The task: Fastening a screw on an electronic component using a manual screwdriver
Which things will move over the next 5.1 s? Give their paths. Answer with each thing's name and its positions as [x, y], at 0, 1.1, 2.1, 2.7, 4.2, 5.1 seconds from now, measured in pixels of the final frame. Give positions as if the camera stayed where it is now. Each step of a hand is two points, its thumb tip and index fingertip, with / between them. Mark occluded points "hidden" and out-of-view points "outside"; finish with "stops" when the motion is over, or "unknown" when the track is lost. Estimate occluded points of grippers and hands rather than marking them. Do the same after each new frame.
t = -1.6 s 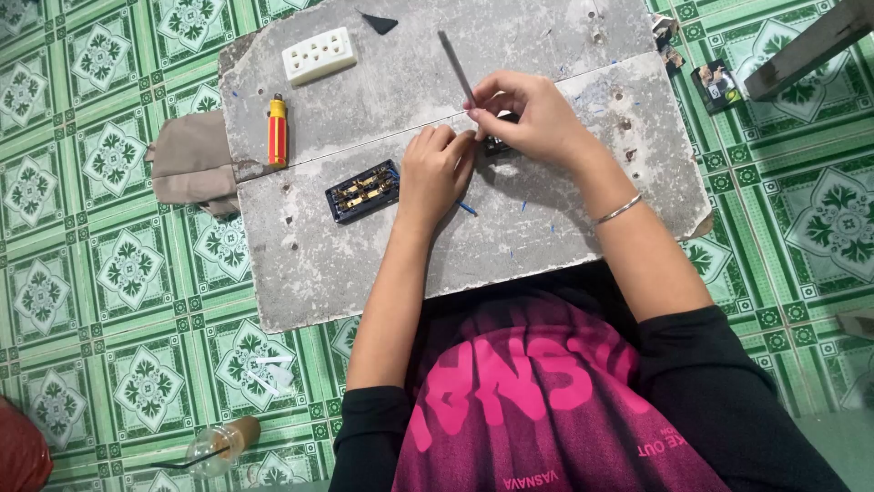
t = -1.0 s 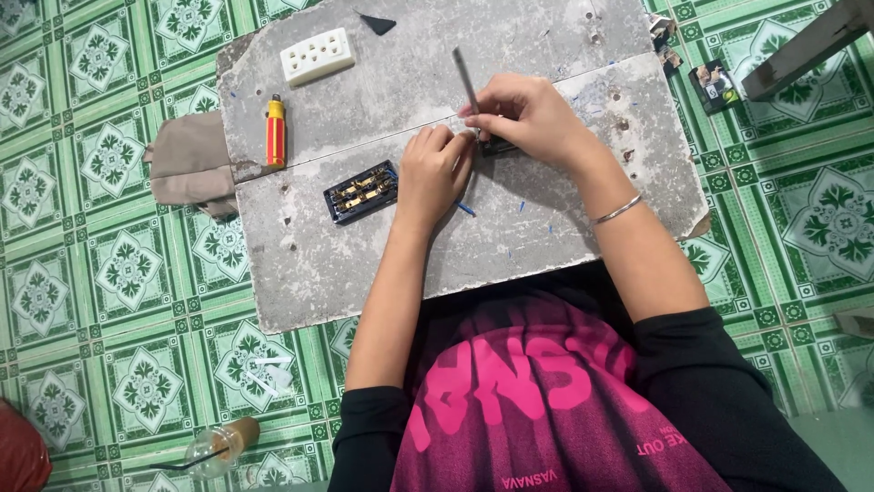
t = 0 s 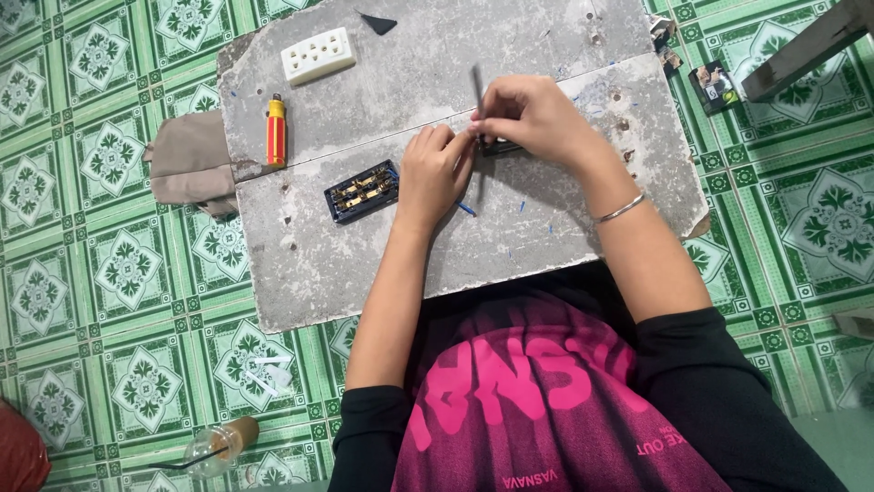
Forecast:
black circuit breaker with white label: [501, 139] [508, 129] [510, 130] [509, 131] [511, 121] [514, 123]
left hand: [472, 145]/[472, 130] [484, 92]/[487, 80] [495, 95]/[488, 83] [488, 93]/[480, 61] [468, 51]/[489, 55] [459, 51]/[452, 15]
right hand: [472, 134]/[482, 128] [488, 162]/[474, 100] [485, 122]/[485, 113] [483, 120]/[487, 116] [514, 152]/[501, 119] [513, 152]/[500, 119]

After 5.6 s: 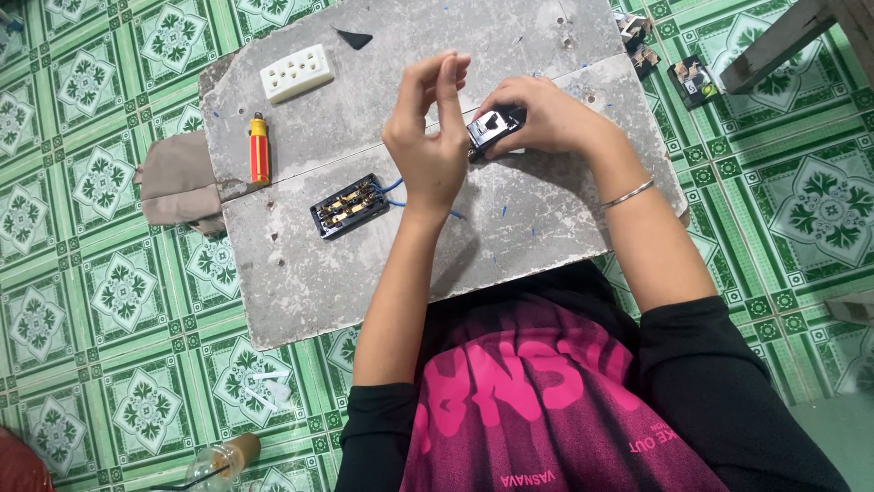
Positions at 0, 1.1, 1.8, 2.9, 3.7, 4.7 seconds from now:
metal screwdriver shaft: hidden [468, 103] [460, 65] [460, 67] [461, 68] [462, 47]
dark fuse holder with brass contacts: [350, 206] [350, 206] [350, 206] [350, 219] [352, 219] [360, 220]
short blue wire: [402, 205] [402, 205] [419, 187] [429, 167] [429, 166] [455, 154]
left hand: [453, 71]/[458, 60] [485, 105]/[475, 62] [439, 187]/[440, 187] [443, 164]/[437, 164] [447, 161]/[440, 162] [454, 161]/[447, 160]
right hand: [491, 158]/[478, 122] [455, 133]/[449, 134] [485, 84]/[474, 96] [476, 86]/[472, 102] [476, 87]/[472, 103] [476, 71]/[473, 85]

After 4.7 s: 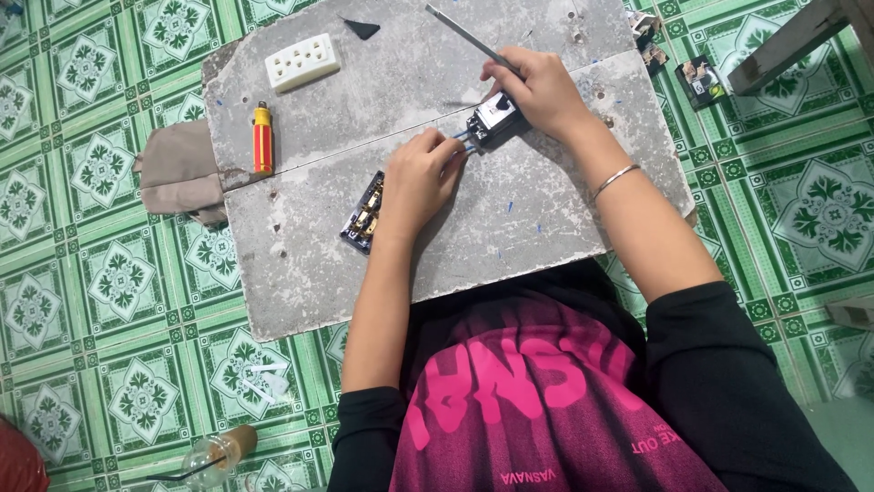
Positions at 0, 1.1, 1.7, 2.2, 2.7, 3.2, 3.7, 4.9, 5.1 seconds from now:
metal screwdriver shaft: [474, 40] [479, 47] [476, 49] [564, 29] [517, 61] [483, 77] [481, 100] [476, 88] [480, 84]
left hand: [463, 155]/[455, 154] [470, 150]/[462, 148] [468, 157]/[468, 147] [466, 153]/[467, 142] [469, 153]/[469, 141] [471, 151]/[470, 141] [469, 153]/[469, 140] [457, 116]/[455, 94] [484, 89]/[480, 79]
right hand: [488, 65]/[484, 79] [491, 70]/[489, 87] [493, 76]/[487, 95] [559, 30]/[543, 32] [500, 91]/[490, 105] [473, 101]/[473, 109] [462, 121]/[477, 122] [462, 126]/[488, 119] [469, 128]/[490, 120]

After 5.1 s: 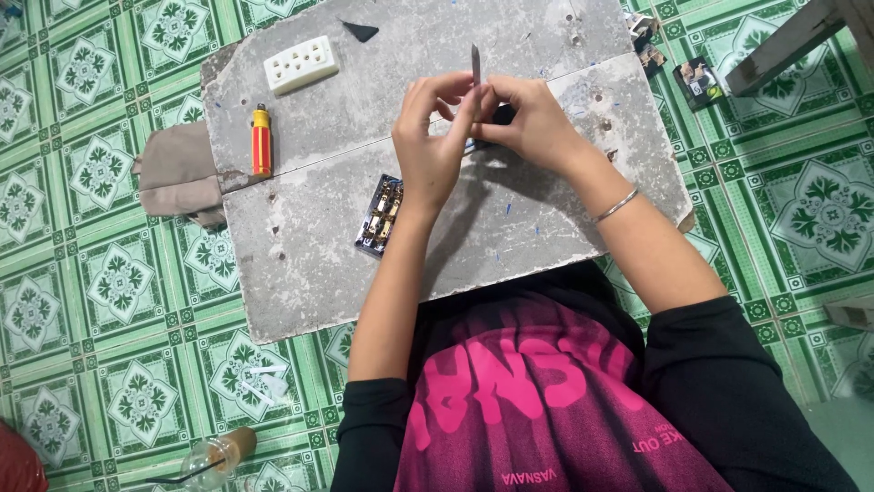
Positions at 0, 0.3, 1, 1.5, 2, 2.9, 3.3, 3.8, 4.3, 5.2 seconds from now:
metal screwdriver shaft: [477, 87] [470, 93] [464, 99] [467, 95] [459, 87] [481, 103] [476, 98] [472, 95] [470, 107] [477, 101]
left hand: [480, 93]/[476, 82] [471, 101]/[475, 80] [476, 111]/[473, 99] [478, 116]/[482, 91] [472, 112]/[471, 84] [485, 124]/[478, 100] [485, 113]/[481, 101] [483, 113]/[483, 94] [485, 114]/[477, 100] [492, 115]/[481, 106]
right hand: [467, 131]/[487, 123] [479, 152]/[466, 107] [473, 134]/[470, 126] [477, 132]/[480, 131] [476, 132]/[464, 126] [481, 143]/[480, 137] [475, 137]/[480, 132] [472, 136]/[482, 127] [473, 138]/[474, 131] [474, 135]/[485, 126]

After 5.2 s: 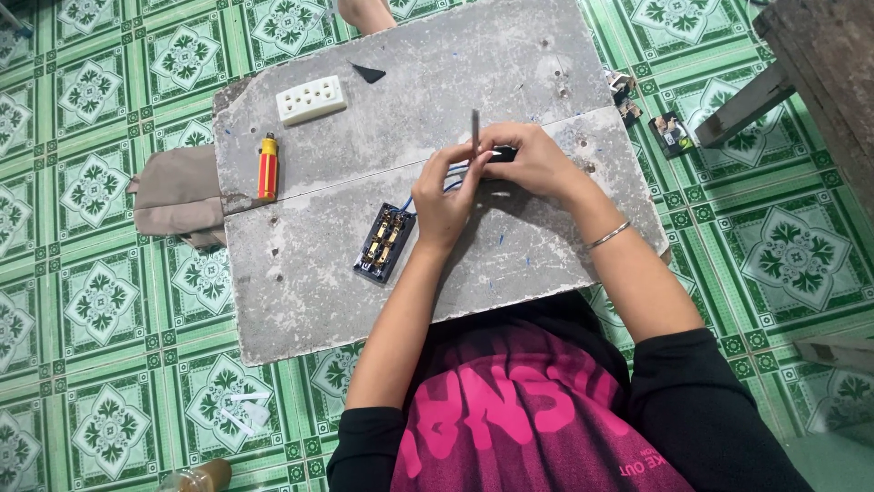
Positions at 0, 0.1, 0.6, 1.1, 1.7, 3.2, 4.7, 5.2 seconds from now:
metal screwdriver shaft: [475, 142] [471, 141] [466, 133] [476, 140] [470, 144] [516, 103] [488, 100] [497, 98]
black circuit breaker with white label: [498, 157] [497, 159] [496, 164] [490, 165] [490, 165] [473, 148] stops
left hand: [488, 155]/[478, 147] [482, 154]/[476, 152] [479, 154]/[473, 152] [497, 187]/[484, 148] [489, 183]/[481, 149] [472, 166]/[461, 135] stops
right hand: [470, 172]/[481, 164] [473, 177]/[476, 160] [477, 109]/[447, 91] [476, 119]/[466, 122] [466, 123]/[456, 127] [516, 97]/[507, 103] [477, 133]/[483, 126] [479, 133]/[496, 107]

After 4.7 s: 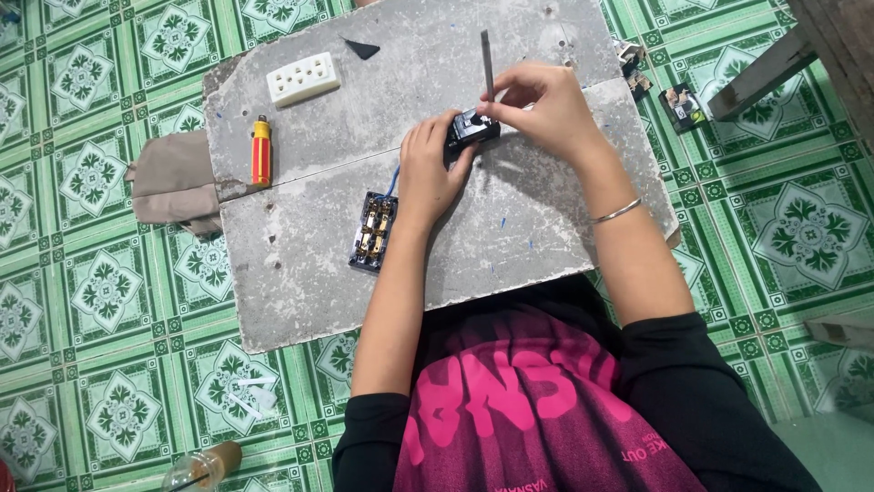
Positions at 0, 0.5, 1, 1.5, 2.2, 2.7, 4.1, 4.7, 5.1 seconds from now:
metal screwdriver shaft: [488, 74] [498, 71] [497, 79] [498, 74] [511, 67] [502, 77] [486, 82] [490, 66] [516, 49]
right hand: [476, 110]/[483, 102] [479, 110]/[497, 81] [480, 110]/[486, 102] [483, 107]/[484, 99] [486, 94]/[484, 74] [501, 31]/[487, 30] [467, 41]/[468, 48] [476, 59]/[474, 55] [510, 37]/[508, 36]

